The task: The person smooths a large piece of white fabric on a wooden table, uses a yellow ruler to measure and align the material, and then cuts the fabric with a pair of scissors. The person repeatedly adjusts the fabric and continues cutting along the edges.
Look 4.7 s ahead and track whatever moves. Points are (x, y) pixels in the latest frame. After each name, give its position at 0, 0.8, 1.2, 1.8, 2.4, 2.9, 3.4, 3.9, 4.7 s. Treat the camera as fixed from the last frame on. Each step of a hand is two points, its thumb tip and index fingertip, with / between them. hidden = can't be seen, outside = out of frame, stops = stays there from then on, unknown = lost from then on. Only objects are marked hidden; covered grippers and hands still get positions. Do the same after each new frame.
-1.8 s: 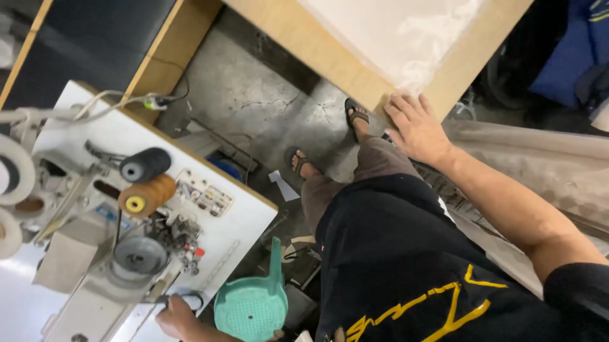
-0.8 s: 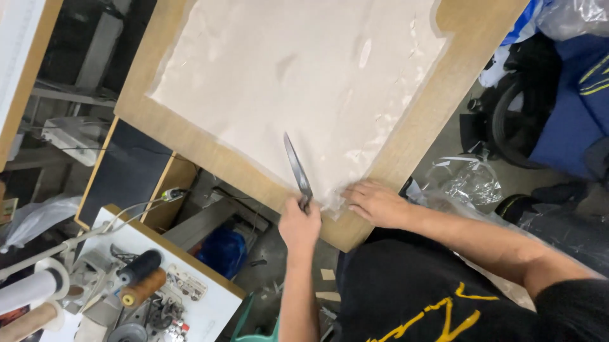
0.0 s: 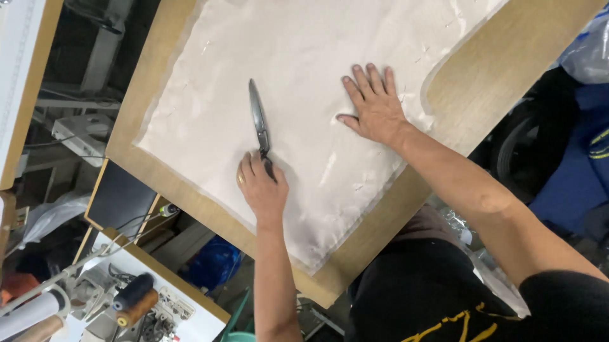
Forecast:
bunch of white-headed pins: hidden hidden hidden hidden hidden hidden (420, 142) (430, 125) (440, 108)
left hand: (273, 165)/(259, 153) (308, 255)/(306, 252) (306, 261)/(302, 258) (329, 230)/(326, 231) (357, 201)/(357, 196) (373, 192)/(372, 191) (385, 153)/(381, 153) (403, 126)/(401, 128) (434, 115)/(428, 114)
right hand: (339, 119)/(342, 80) (349, 240)/(338, 228) (349, 242)/(340, 227) (356, 237)/(352, 219) (384, 187)/(377, 191) (389, 177)/(381, 183) (422, 133)/(412, 140) (430, 117)/(424, 123) (442, 101)/(436, 110)

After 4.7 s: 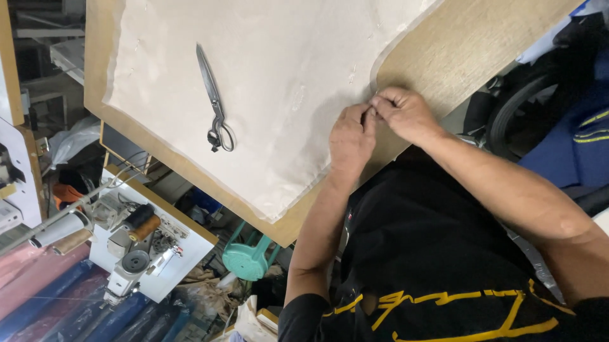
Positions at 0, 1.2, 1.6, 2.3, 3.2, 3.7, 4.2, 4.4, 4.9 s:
bunch of white-headed pins: (374, 105) (412, 24) (434, 1) outside outside outside outside stops
left hand: (367, 112)/(363, 108) (371, 39)/(368, 37) (369, 34)/(366, 37) (408, 2)/(404, 2) outside outside (411, 20)/(401, 20) outside outside
right hand: (376, 98)/(371, 105) (410, 12)/(404, 26) outside outside outside outside outside outside outside

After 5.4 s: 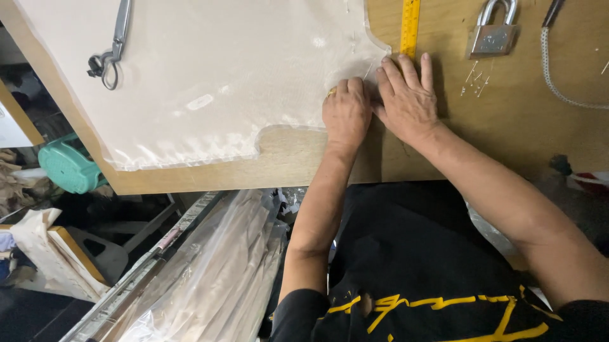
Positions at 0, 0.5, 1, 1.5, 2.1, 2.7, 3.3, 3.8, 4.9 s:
left hand: (361, 84)/(358, 93) (358, 99)/(353, 105) (370, 80)/(363, 78) (339, 77)/(344, 74) (341, 62)/(339, 72) (343, 33)/(340, 35) outside outside (383, 27)/(377, 31)
right hand: (369, 101)/(379, 68) (370, 103)/(381, 71) (450, 87)/(453, 97) (405, 58)/(406, 55) (360, 13)/outside (360, 26)/outside outside outside (383, 18)/(375, 25)

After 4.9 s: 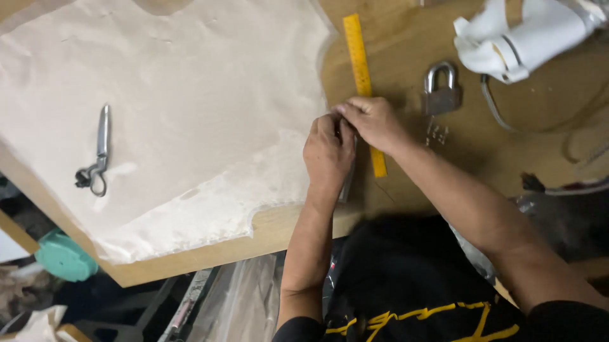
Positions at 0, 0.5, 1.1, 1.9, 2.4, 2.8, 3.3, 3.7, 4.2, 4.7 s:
large metal tailor's scissors: (100, 158) (100, 158) (100, 158) (99, 154) (155, 203) (112, 216) (282, 131) (345, 78) stops
white satin fabric panel: (176, 114) (176, 114) (176, 114) (176, 114) (168, 142) (133, 156) (143, 188) stops
yellow ruler: (364, 93) (364, 93) (364, 93) (364, 93) (364, 93) (364, 93) (367, 72) (390, 61) (380, 107) (380, 107)
left hand: (342, 120)/(337, 123) (374, 174)/(371, 175) (185, 220)/(170, 213) (100, 167)/(88, 158) (155, 203)/(139, 195) (119, 211)/(95, 203) (277, 144)/(269, 133) (303, 108)/(293, 89) (212, 210)/(189, 205) (277, 169)/(276, 170)
right hand: (340, 109)/(335, 114) (378, 155)/(374, 153) (408, 157)/(416, 147) (283, 205)/(288, 168) (281, 198)/(284, 163) (258, 245)/(254, 218) (340, 156)/(356, 127) (349, 147)/(351, 125) (299, 197)/(286, 177) (302, 161)/(288, 140)

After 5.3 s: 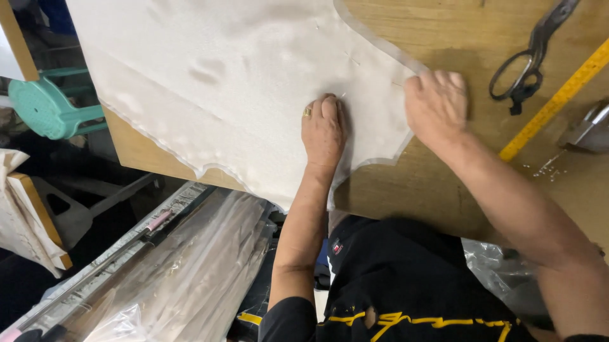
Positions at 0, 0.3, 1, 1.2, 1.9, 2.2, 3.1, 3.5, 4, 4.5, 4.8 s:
white satin fabric panel: (243, 76) (243, 76) (243, 76) (243, 76) (243, 76) (213, 54) (261, 24) (223, 63) outside stops
left hand: (337, 103)/(335, 101) (327, 98)/(326, 99) (466, 151)/(468, 151) (521, 165)/(525, 168) (273, 75)/(246, 50) (257, 74)/(233, 50) (247, 52)/(212, 22) (237, 100)/(229, 82) (260, 140)/(258, 131) (307, 98)/(304, 99) (312, 104)/(301, 94)
right hand: (418, 92)/(415, 92) (358, 68)/(364, 67) (530, 169)/(532, 170) (556, 181)/(557, 179) (309, 45)/(318, 37) (316, 37)/(324, 40) (314, 152)/(318, 152) (318, 128)/(327, 128) (322, 125)/(331, 126) (340, 110)/(346, 115) (379, 80)/(373, 75)

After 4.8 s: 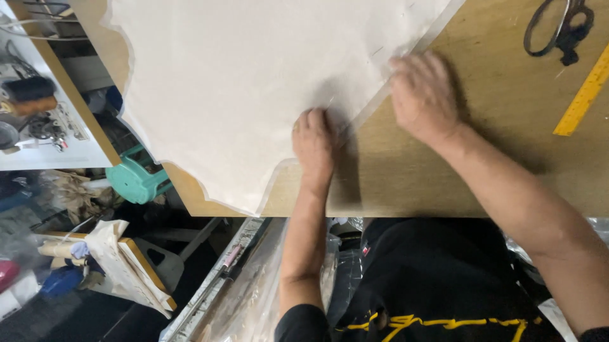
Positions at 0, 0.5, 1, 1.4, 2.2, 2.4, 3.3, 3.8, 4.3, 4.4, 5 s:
white satin fabric panel: (266, 66) (266, 66) (266, 66) (266, 66) (266, 66) (266, 66) (266, 66) (259, 49) (245, 90) (269, 96) (233, 83)
left hand: (337, 124)/(323, 118) (370, 66)/(366, 74) (346, 105)/(344, 109) (557, 127)/(552, 126) (418, 11)/(412, 7) (414, 13)/(406, 16) outside (280, 155)/(273, 139) (288, 200)/(271, 184) (298, 193)/(296, 170) (200, 158)/(177, 148)
right hand: (396, 81)/(388, 78) (415, 54)/(418, 51) (422, 52)/(428, 59) outside (491, 49)/(496, 32) (445, 32)/outside outside (379, 168)/(376, 146) (308, 126)/(313, 102) (331, 102)/(340, 70) (289, 137)/(281, 97)

